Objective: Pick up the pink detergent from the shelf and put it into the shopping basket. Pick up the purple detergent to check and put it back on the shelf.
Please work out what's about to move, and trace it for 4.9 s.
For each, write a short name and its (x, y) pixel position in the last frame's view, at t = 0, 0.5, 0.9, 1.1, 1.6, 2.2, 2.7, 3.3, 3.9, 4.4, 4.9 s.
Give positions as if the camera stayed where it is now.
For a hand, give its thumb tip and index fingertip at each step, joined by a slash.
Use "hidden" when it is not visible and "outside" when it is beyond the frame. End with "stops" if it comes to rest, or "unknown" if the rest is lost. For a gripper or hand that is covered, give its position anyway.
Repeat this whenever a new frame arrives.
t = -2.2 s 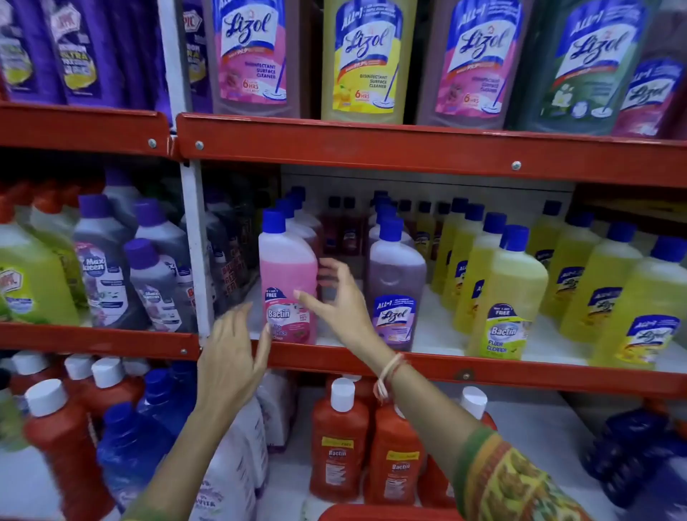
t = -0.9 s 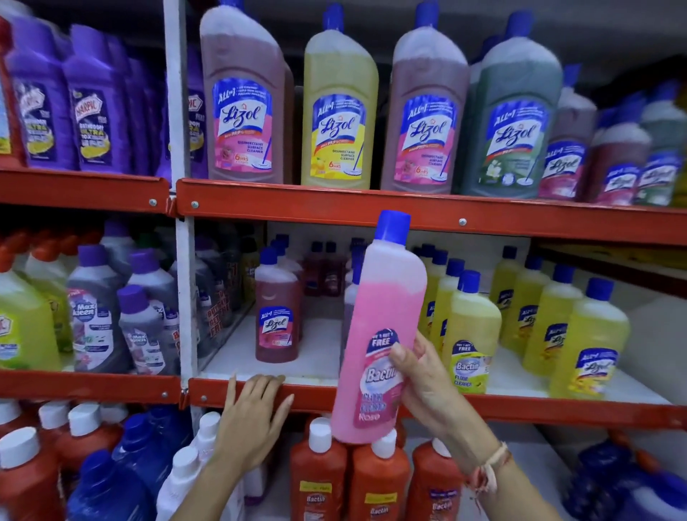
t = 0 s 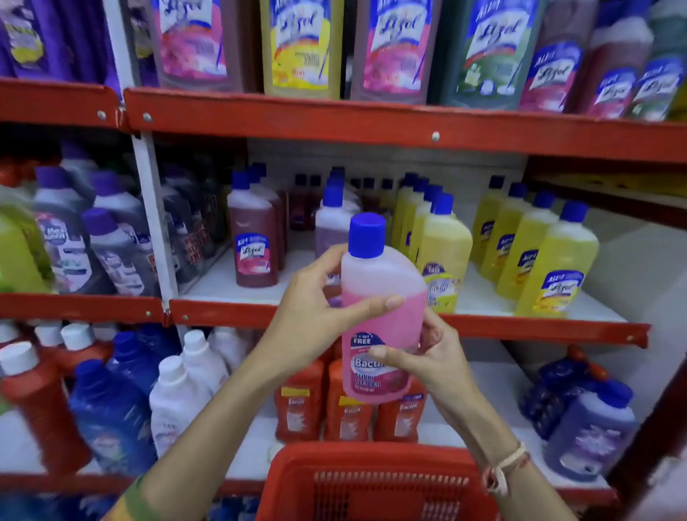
pink Bactin floor cleaner bottle: (381, 317) (370, 480) outside outside outside stops
purple Lizol bottle: (333, 242) (333, 242) (333, 242) (333, 242) (333, 242) (333, 242) (339, 260) (373, 220) (374, 260) (349, 246) (337, 259)
left hand: (398, 303)/(383, 255) (385, 496)/(375, 442) outside outside outside (305, 323)/(303, 304) (295, 310)/(296, 312) (297, 314)/(294, 314) (299, 317)/(292, 319) (302, 320)/(297, 311) (301, 319)/(297, 307)
right hand: (367, 356)/(382, 303) (375, 511)/(380, 473) outside outside outside (354, 310)/(356, 293) (319, 271)/(345, 246) (356, 248)/(399, 218) (375, 269)/(365, 244) (333, 255)/(355, 228) (320, 267)/(341, 245)

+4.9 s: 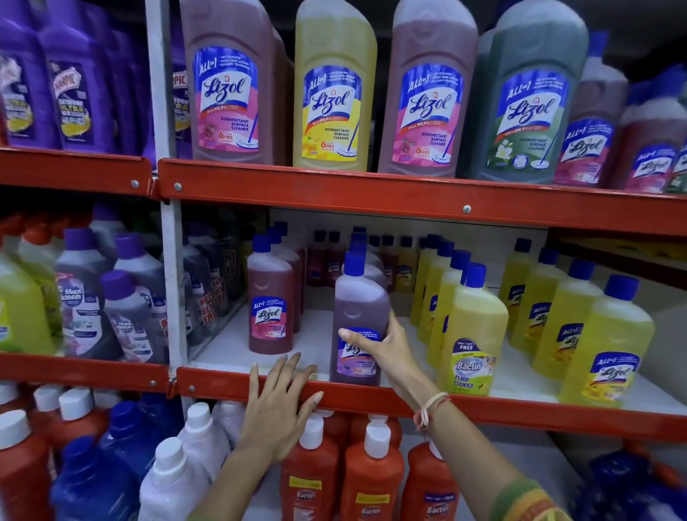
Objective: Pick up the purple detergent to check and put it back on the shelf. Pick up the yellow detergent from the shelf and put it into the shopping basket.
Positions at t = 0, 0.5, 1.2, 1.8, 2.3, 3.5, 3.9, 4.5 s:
yellow Bactin floor cleaner bottle: (472, 334) (472, 334) (473, 325) (540, 329) (553, 387) outside outside outside
left hand: (317, 391)/(313, 373) (350, 411)/(351, 378) (431, 426)/(423, 380) (431, 434)/(420, 387) (448, 433)/(422, 384) outside outside outside
right hand: (341, 335)/(363, 307) (411, 323)/(427, 302) (446, 334)/(484, 317) (515, 356)/(530, 301) (557, 429)/(498, 365) outside outside outside

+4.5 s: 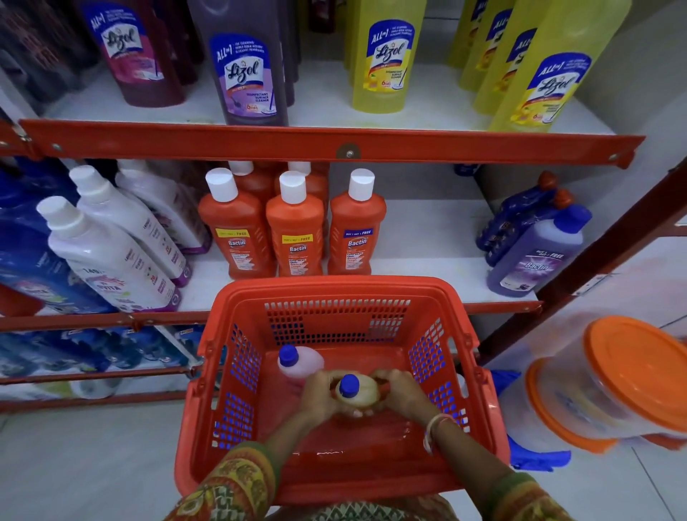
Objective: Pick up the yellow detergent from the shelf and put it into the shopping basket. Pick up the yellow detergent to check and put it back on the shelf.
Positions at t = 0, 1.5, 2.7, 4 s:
yellow Lizol bottle: (564, 56) (561, 49) outside (564, 46)
left hand: (358, 422)/(357, 379) (376, 123)/(362, 130) (376, 136)/(356, 163) (377, 145)/(364, 131)
right hand: (367, 414)/(365, 383) (536, 64)/(547, 60) outside (557, 55)/(544, 51)

